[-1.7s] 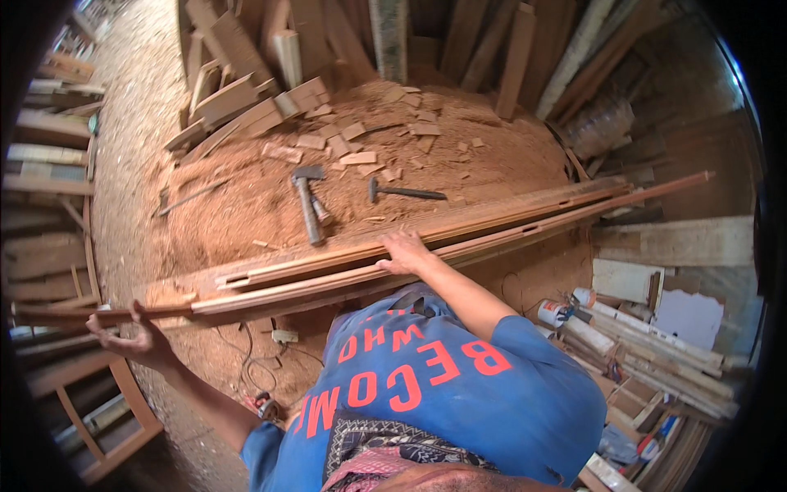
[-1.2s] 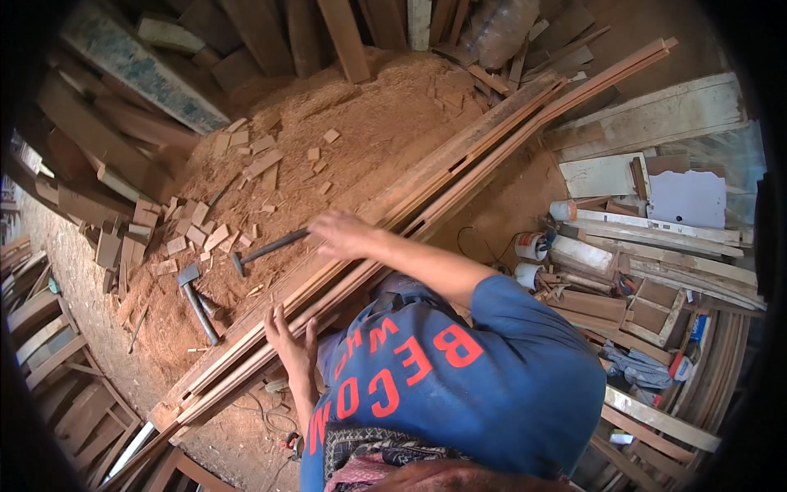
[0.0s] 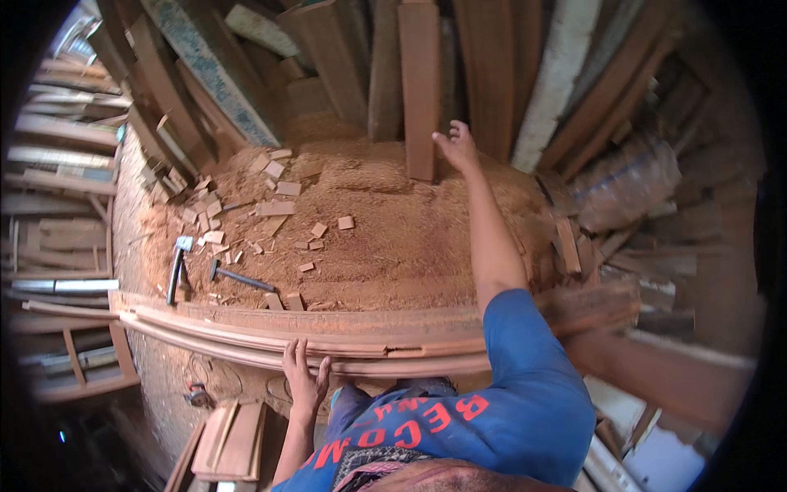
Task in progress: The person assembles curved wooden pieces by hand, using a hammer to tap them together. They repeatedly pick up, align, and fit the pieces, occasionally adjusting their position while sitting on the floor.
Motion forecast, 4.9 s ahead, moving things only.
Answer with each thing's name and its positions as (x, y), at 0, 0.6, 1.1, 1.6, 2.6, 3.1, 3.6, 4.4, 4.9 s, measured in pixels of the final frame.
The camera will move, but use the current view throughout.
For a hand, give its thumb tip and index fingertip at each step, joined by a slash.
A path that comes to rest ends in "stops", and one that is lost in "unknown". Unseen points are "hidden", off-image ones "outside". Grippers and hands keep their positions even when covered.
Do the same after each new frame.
short wooden rail with tenon: (421, 89) (414, 83) (373, 189) (214, 488) outside outside outside outside outside
long grooved wooden plank: (314, 338) (314, 338) (314, 338) (314, 338) (314, 338) (314, 338) (289, 296) (260, 306) (244, 330)
left hand: (324, 360)/(302, 340) (313, 414)/(291, 410) (199, 349)/(172, 325) (188, 462)/(146, 392) (213, 449)/(189, 405) (231, 461)/(205, 429) (223, 477)/(210, 425) (174, 420)/(221, 414) (206, 411)/(250, 403)
right hand: (435, 135)/(456, 121) (417, 101)/(432, 93) (404, 183)/(418, 137) (259, 427)/(257, 387) (254, 435)/(253, 409) (300, 425)/(292, 376) (419, 319)/(409, 301) (422, 337)/(406, 316) (405, 383)/(382, 356)

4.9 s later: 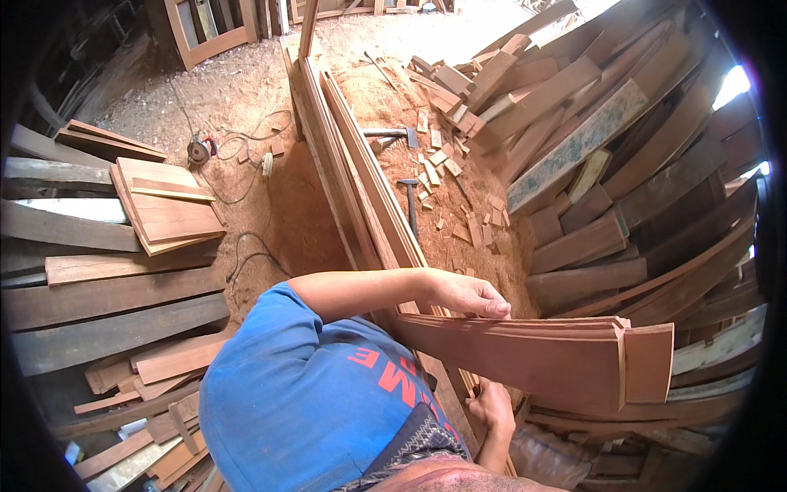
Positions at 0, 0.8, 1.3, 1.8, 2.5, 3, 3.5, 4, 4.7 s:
long grooved wooden plank: (406, 246) (413, 265) (434, 248) (462, 211) (523, 170) (549, 149) (576, 138) (585, 134) (604, 121)
left hand: (508, 309)/(504, 333) (419, 243)/(398, 251) (423, 236)/(421, 236) (441, 193)/(428, 196) (487, 109)/(496, 111) (494, 74)/(518, 63) (501, 45)/(528, 31) (496, 35)/(518, 19) (503, 19)/(523, 2)
right hand: (469, 401)/(476, 377) (466, 403)/(470, 384) (482, 388)/(488, 368) (497, 371)/(511, 350) (522, 335)/(540, 326) (556, 327)/(575, 313) (611, 281)/(639, 266) (629, 277)/(645, 248) (649, 286)/(678, 237)

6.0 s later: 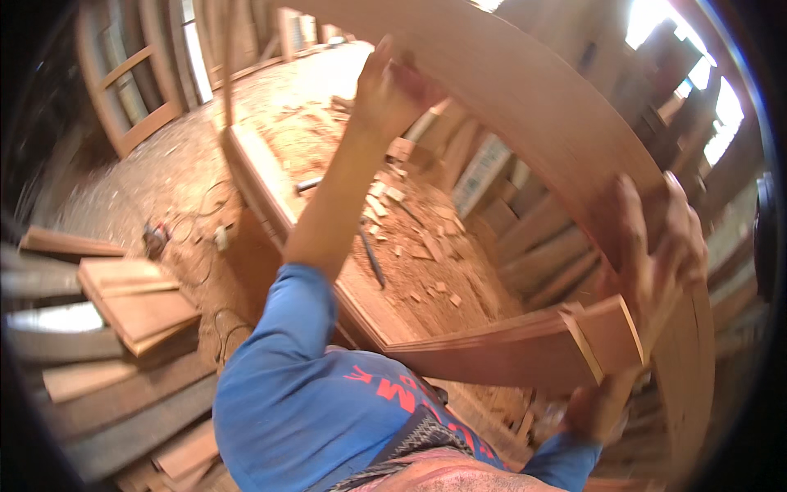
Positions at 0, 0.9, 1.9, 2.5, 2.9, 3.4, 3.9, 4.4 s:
short wooden rail with tenon: (523, 351) (523, 351) (532, 338) (517, 342) (490, 322) (458, 335) stops
long grooved wooden plank: (541, 117) (582, 190) (625, 190) (638, 233) (635, 329) (592, 292) (634, 324) (645, 360)
left hand: (393, 47)/(437, 39) (556, 178)/(556, 148) (539, 356)/(568, 303) (534, 358)/(562, 301) (509, 294)/(519, 244) (479, 200)/(481, 179) (540, 232)/(545, 200) (542, 243)/(535, 201)
right hand: (626, 239)/(627, 182) (673, 268)/(678, 288) (727, 269)/(718, 290) (707, 301)/(710, 317) (658, 320)/(667, 325) unknown

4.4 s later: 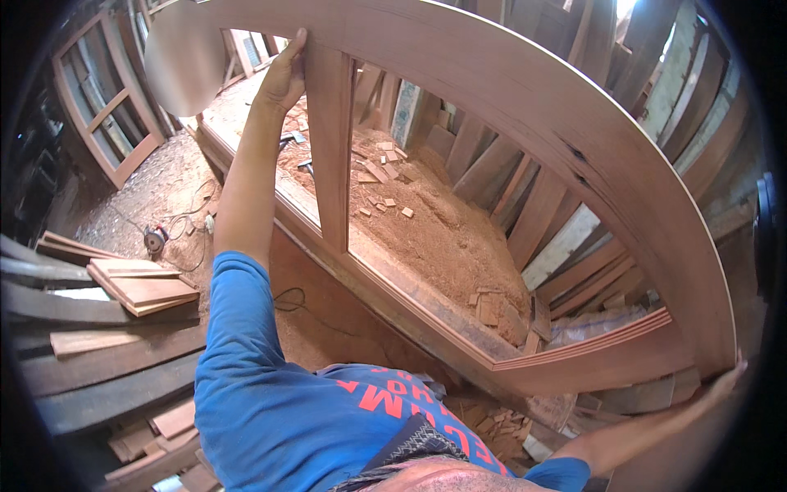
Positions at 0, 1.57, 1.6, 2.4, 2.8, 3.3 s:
long grooved wooden plank: (449, 61) (669, 194) (668, 194) (669, 215) (661, 214) (624, 225)
left hand: (303, 34)/(316, 31) (645, 361)/(663, 312) (645, 361)/(662, 311) (643, 358)/(655, 322) (640, 361)/(651, 328) (604, 369)/(623, 327)

